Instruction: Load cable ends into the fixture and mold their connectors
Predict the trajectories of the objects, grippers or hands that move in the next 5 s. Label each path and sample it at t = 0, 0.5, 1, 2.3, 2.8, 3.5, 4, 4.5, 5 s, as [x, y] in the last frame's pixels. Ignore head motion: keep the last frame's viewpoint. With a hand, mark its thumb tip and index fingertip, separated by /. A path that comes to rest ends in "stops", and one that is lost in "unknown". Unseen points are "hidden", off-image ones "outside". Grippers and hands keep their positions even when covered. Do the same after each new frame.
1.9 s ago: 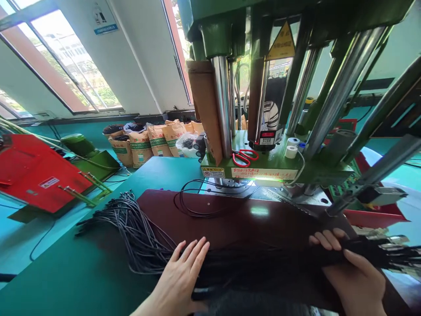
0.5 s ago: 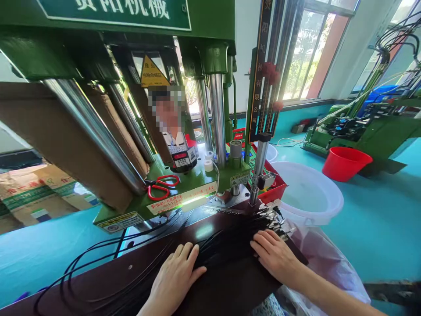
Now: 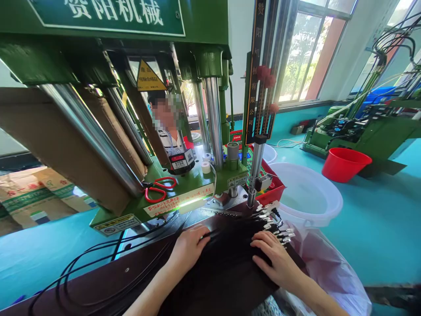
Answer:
large bundle of black cables: [201, 261] [197, 265] [197, 264] [163, 299] stops
small bunch of black cables with metal tips: hidden hidden hidden [260, 222] [264, 219] [241, 261] [229, 252] [219, 245] [219, 255]
slotted metal fixture bar: [225, 212] [225, 212] [225, 212] [225, 212] [225, 212] [225, 212] [225, 212] [227, 213] [227, 222]
left hand: [209, 235]/[210, 238] [213, 239]/[215, 241] [204, 240]/[206, 240] [218, 242]/[217, 242] [216, 248]/[216, 257] [245, 267]/[253, 282] [248, 249]/[258, 259] [223, 235]/[228, 246] [227, 241]/[225, 251]
right hand: [257, 255]/[251, 249] [239, 268]/[229, 266] [226, 258]/[220, 246] [257, 212]/[250, 209] [269, 212]/[262, 206] [240, 233]/[223, 223] [221, 260]/[210, 242] [237, 217]/[233, 214] [244, 231]/[238, 229]

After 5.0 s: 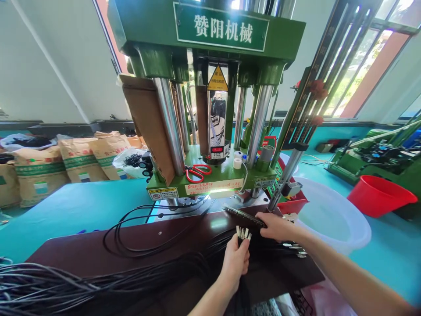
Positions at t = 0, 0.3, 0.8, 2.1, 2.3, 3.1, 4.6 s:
small bunch of black cables with metal tips: [242, 243] [249, 248] [257, 249] [246, 248] [231, 238] [242, 245] [240, 246]
slotted metal fixture bar: [249, 219] [256, 231] [260, 229] [255, 234] [261, 234] [251, 237] [251, 236]
left hand: [252, 233]/[246, 242] [262, 242]/[255, 251] [269, 246]/[261, 255] [257, 241]/[252, 252] [240, 229]/[241, 234] [249, 236]/[245, 247] [240, 224]/[235, 235]
right hand: [265, 230]/[259, 227] [268, 242]/[259, 237] [272, 244]/[264, 236] [266, 250]/[259, 239] [272, 247]/[265, 239] [265, 253]/[257, 242] [267, 251]/[262, 243]

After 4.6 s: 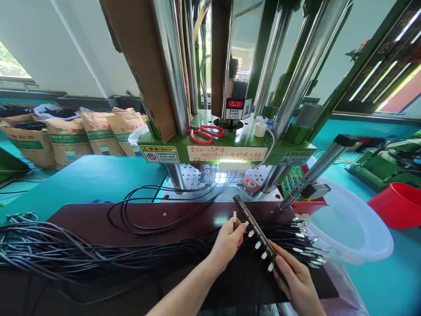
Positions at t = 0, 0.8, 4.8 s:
small bunch of black cables with metal tips: [246, 243] [244, 243] [235, 224]
slotted metal fixture bar: [259, 235] [258, 235] [249, 214]
looped black cables with molded connectors: [150, 212] [150, 212] [170, 217]
left hand: [249, 221]/[242, 231] [235, 213]/[232, 228] [236, 188]/[242, 191]
right hand: [276, 255]/[270, 243] [275, 257]/[270, 244] [248, 158]/[244, 160]

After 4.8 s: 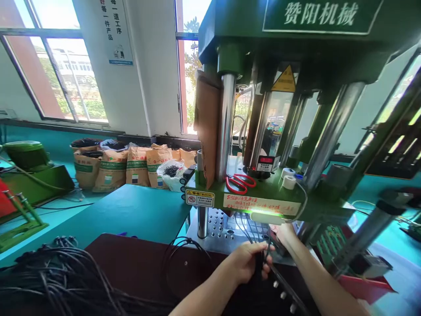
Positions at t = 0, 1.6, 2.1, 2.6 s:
small bunch of black cables with metal tips: [268, 298] hidden hidden outside
slotted metal fixture bar: [284, 285] hidden hidden [294, 301]
looped black cables with molded connectors: [197, 272] [167, 221] [167, 237] [167, 237]
slotted metal fixture bar: [264, 225] [260, 251] stops
left hand: [265, 244]/[272, 249] [151, 200]/[154, 206] unknown

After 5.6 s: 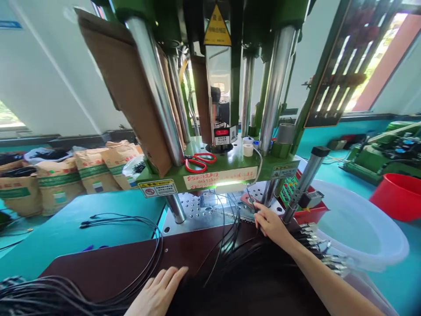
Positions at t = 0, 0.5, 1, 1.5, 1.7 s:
small bunch of black cables with metal tips: [229, 233] [228, 229] [232, 226] [233, 224] [233, 222]
slotted metal fixture bar: [240, 197] [233, 199] stops
left hand: [183, 313]/[190, 259] [231, 214]/[231, 198] [225, 206]/[222, 210] [224, 204]/[222, 204] [224, 205]/[222, 204]
right hand: [255, 213]/[250, 205] [253, 206]/[249, 197] [254, 201]/[250, 194] [243, 198]/[242, 200] [240, 194]/[239, 196]

